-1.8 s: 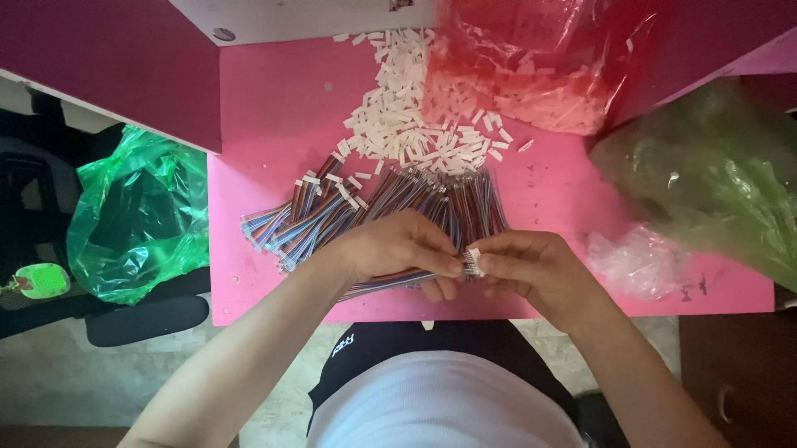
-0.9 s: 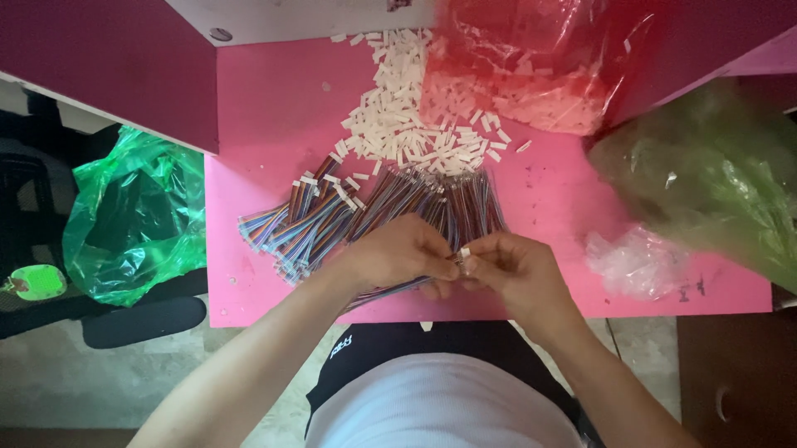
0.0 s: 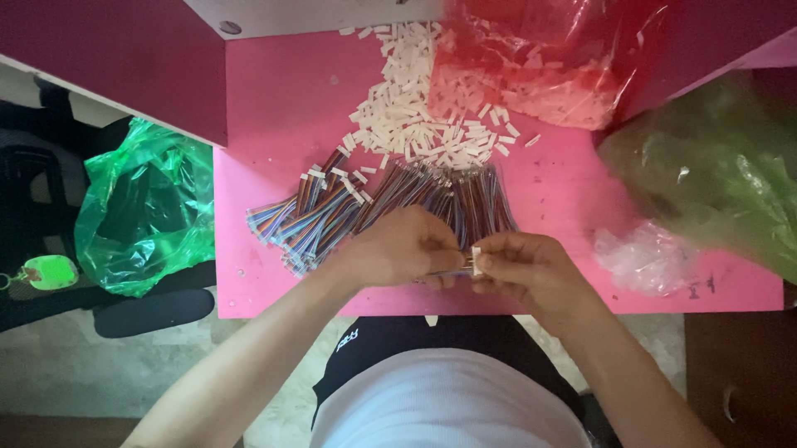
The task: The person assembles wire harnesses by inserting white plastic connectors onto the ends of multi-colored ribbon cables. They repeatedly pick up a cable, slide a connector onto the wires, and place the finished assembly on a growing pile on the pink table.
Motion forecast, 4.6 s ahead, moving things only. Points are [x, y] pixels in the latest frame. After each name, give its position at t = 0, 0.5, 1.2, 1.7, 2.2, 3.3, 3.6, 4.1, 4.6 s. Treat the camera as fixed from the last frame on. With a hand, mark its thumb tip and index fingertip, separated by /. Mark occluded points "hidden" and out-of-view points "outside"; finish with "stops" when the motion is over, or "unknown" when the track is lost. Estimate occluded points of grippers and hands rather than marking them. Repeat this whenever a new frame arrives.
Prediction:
multi-colored ribbon cable: [421, 271] [418, 270] [419, 269] [420, 269] [419, 267] [325, 206] [313, 194] [306, 170] [306, 170]
bundle of ribbon cables with white connectors: [310, 215] [310, 215] [310, 215] [310, 215] [310, 215] [310, 215] [310, 215] [310, 215] [303, 188]
white plastic connector: [476, 260] [468, 257] [471, 261] [470, 265] [470, 264] [355, 185] [340, 176] [340, 150] [340, 150]
left hand: [462, 264]/[450, 276] [448, 259]/[445, 275] [453, 258]/[448, 272] [453, 266]/[444, 272] [457, 267]/[450, 263] [358, 196]/[356, 200] [329, 191]/[317, 176] [340, 193]/[325, 175] [328, 203]/[310, 177]
right hand: [485, 257]/[477, 255] [478, 256]/[470, 252] [478, 260]/[469, 256] [477, 264]/[469, 259] [477, 263]/[469, 259] [513, 177]/[510, 170] [465, 119]/[495, 93] [373, 103]/[381, 74] [384, 82]/[376, 67]

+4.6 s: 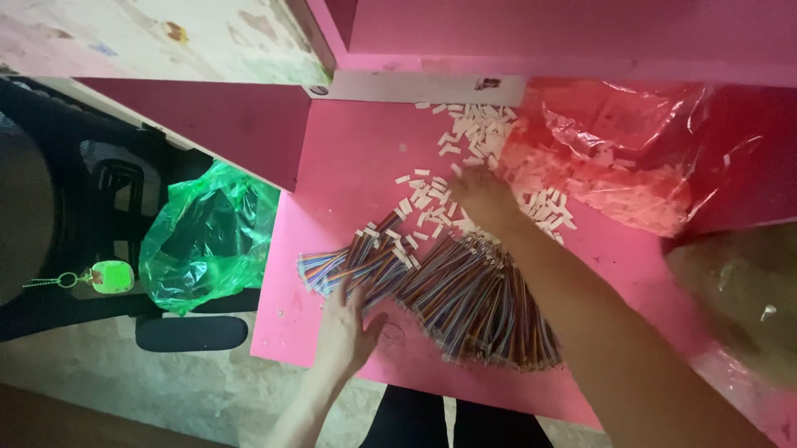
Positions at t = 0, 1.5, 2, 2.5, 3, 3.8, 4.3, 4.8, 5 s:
multi-colored ribbon cable: hidden hidden [417, 302] [448, 309] [443, 335] [445, 432] [433, 416] [428, 417] [427, 419]
handful of white connectors: [479, 199] [520, 256] [523, 268] [482, 390] [502, 422] [530, 414] [529, 409] [513, 390] [518, 393]
bundle of ribbon cables with white connectors: [355, 265] [323, 320] stops
left hand: [385, 316]/[372, 286] [380, 308]/[379, 304] [404, 330]/[397, 320] [436, 355]/[440, 343] [446, 325]/[462, 323] [485, 398]/[493, 402] [485, 392]/[496, 400] [468, 391]/[479, 394] [466, 396]/[480, 398]
right hand: [458, 195]/[452, 178] [523, 218]/[504, 217] [534, 239]/[518, 228] [449, 355]/[462, 380] [459, 407]/[458, 405] [499, 360]/[494, 377] [506, 363]/[488, 362] [513, 365]/[485, 349] [512, 363]/[485, 349]

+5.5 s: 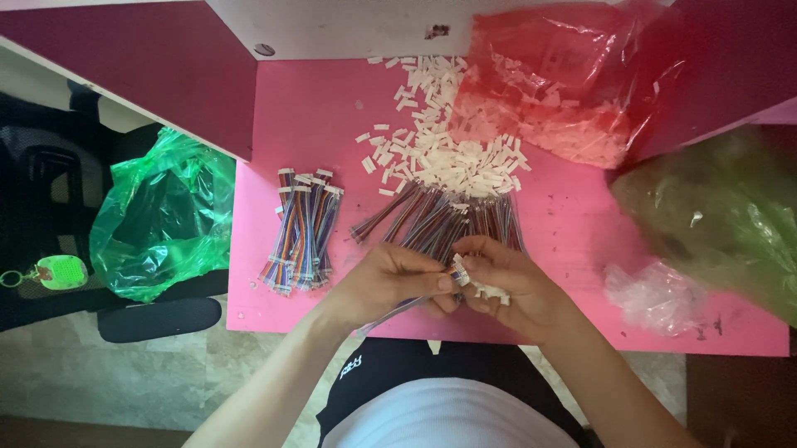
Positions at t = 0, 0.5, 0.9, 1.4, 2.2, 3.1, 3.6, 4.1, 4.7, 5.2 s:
multi-colored ribbon cable: [406, 305] [405, 309] [393, 305] [386, 302] [397, 298] [392, 286] [397, 269] [398, 264] [310, 228] [307, 228]
handful of white connectors: [489, 290] [489, 300] [495, 296] [494, 296] [489, 286] [481, 293] [483, 292] [486, 289] [507, 276] [473, 296]
left hand: [445, 281]/[456, 287] [447, 294]/[455, 299] [439, 287]/[445, 296] [440, 285]/[443, 295] [436, 279]/[439, 294] [438, 278]/[425, 283] [441, 286]/[433, 271] [438, 285]/[434, 273] [341, 214]/[333, 212] [399, 252]/[395, 246]
right hand: [470, 261]/[455, 252] [465, 279]/[451, 281] [474, 271]/[454, 279] [469, 271]/[455, 273] [464, 272]/[457, 273] [459, 273]/[453, 273] [467, 264]/[460, 269] [468, 263]/[459, 265] [496, 241]/[483, 253] [448, 263]/[434, 270]

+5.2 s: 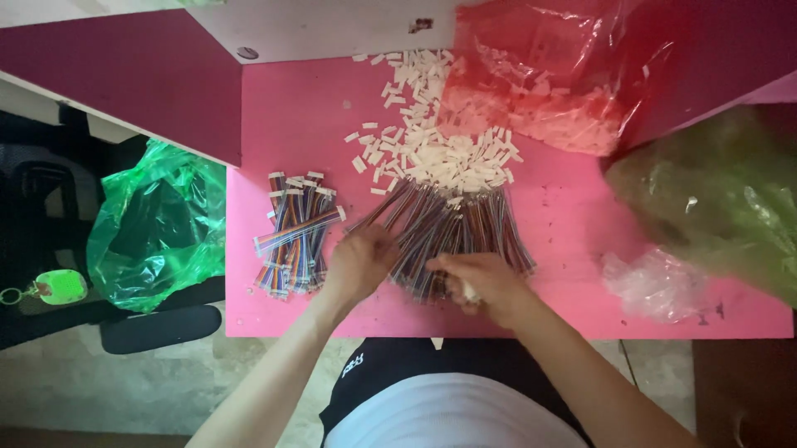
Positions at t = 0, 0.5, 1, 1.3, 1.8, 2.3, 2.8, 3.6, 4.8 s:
multi-colored ribbon cable: [401, 236] [428, 231] [461, 238] [462, 233] [452, 235] [447, 304] [443, 307] [436, 305] [420, 309]
handful of white connectors: [468, 291] [477, 322] [506, 333] [515, 333] [517, 324] [545, 296] [527, 294] [518, 303] [501, 296]
left hand: [393, 249]/[389, 243] [431, 285]/[445, 276] [452, 283]/[475, 276] [456, 258]/[479, 248] [466, 260]/[477, 264] [485, 265]/[488, 270] [483, 269]/[486, 275] [474, 269]/[480, 273] [459, 279]/[471, 287]
right hand: [442, 259]/[429, 266] [442, 290]/[456, 310] [477, 294]/[474, 313] [482, 295]/[487, 313] [477, 305]/[480, 320] [513, 245]/[490, 247] [498, 238]/[480, 247] [494, 243]/[492, 271] [481, 274]/[461, 261]

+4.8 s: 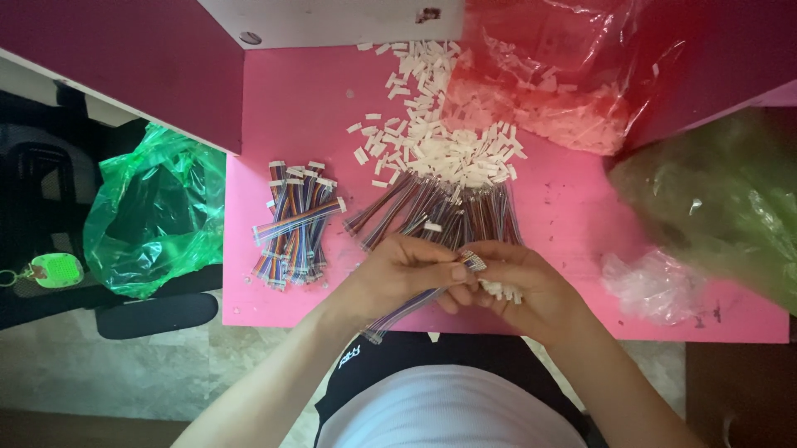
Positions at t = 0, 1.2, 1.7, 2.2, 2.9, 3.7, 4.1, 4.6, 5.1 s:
multi-colored ribbon cable: [421, 300] [408, 302] [406, 299] [406, 299] [403, 299] [411, 287] [411, 274] [328, 228] [295, 222]
handful of white connectors: [502, 290] [516, 297] [519, 298] [518, 297] [517, 292] [508, 275] [504, 287] [503, 284] [483, 292]
left hand: [461, 271]/[473, 279] [456, 291]/[461, 302] [458, 288]/[460, 301] [458, 287]/[462, 302] [458, 290]/[452, 299] [453, 280]/[438, 295] [450, 271]/[435, 277] [365, 213]/[370, 214] [374, 289]/[356, 278]
right hand: [483, 267]/[462, 254] [490, 273]/[473, 272] [493, 276]/[475, 272] [490, 279]/[472, 274] [480, 273]/[471, 271] [470, 279]/[463, 271] [479, 266]/[469, 258] [486, 251]/[473, 249] [470, 257]/[457, 261]

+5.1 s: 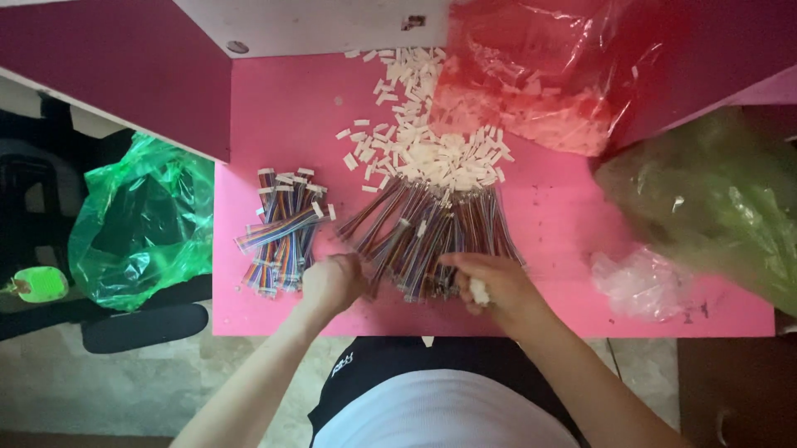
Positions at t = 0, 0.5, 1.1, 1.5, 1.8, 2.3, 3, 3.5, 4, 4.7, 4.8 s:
multi-colored ribbon cable: [387, 253] [376, 245] [406, 241] [405, 218] [413, 218] [412, 258] [432, 308] [423, 310] [412, 293] [402, 288] [405, 296]
handful of white connectors: [479, 291] [471, 295] [466, 316] [479, 275] [478, 274] [507, 308] [512, 295] [499, 297] [484, 288] [482, 272] [479, 274]
left hand: [371, 290]/[353, 280] [393, 272]/[359, 259] [410, 266]/[424, 257] [433, 260]/[446, 246] [433, 264]/[451, 256] [420, 223]/[433, 220] [459, 279]/[471, 279] [454, 273]/[461, 279] [442, 256]/[454, 261] [428, 259]/[442, 265] [435, 272]/[448, 273]
right hand: [465, 256]/[453, 261] [447, 263]/[433, 272] [431, 295]/[427, 304] [443, 270]/[449, 280] [445, 270]/[445, 273] [456, 297]/[451, 296] [474, 240]/[482, 278] [466, 248]/[445, 257] [464, 236]/[447, 244] [470, 251]/[456, 237] [470, 255]/[451, 242]

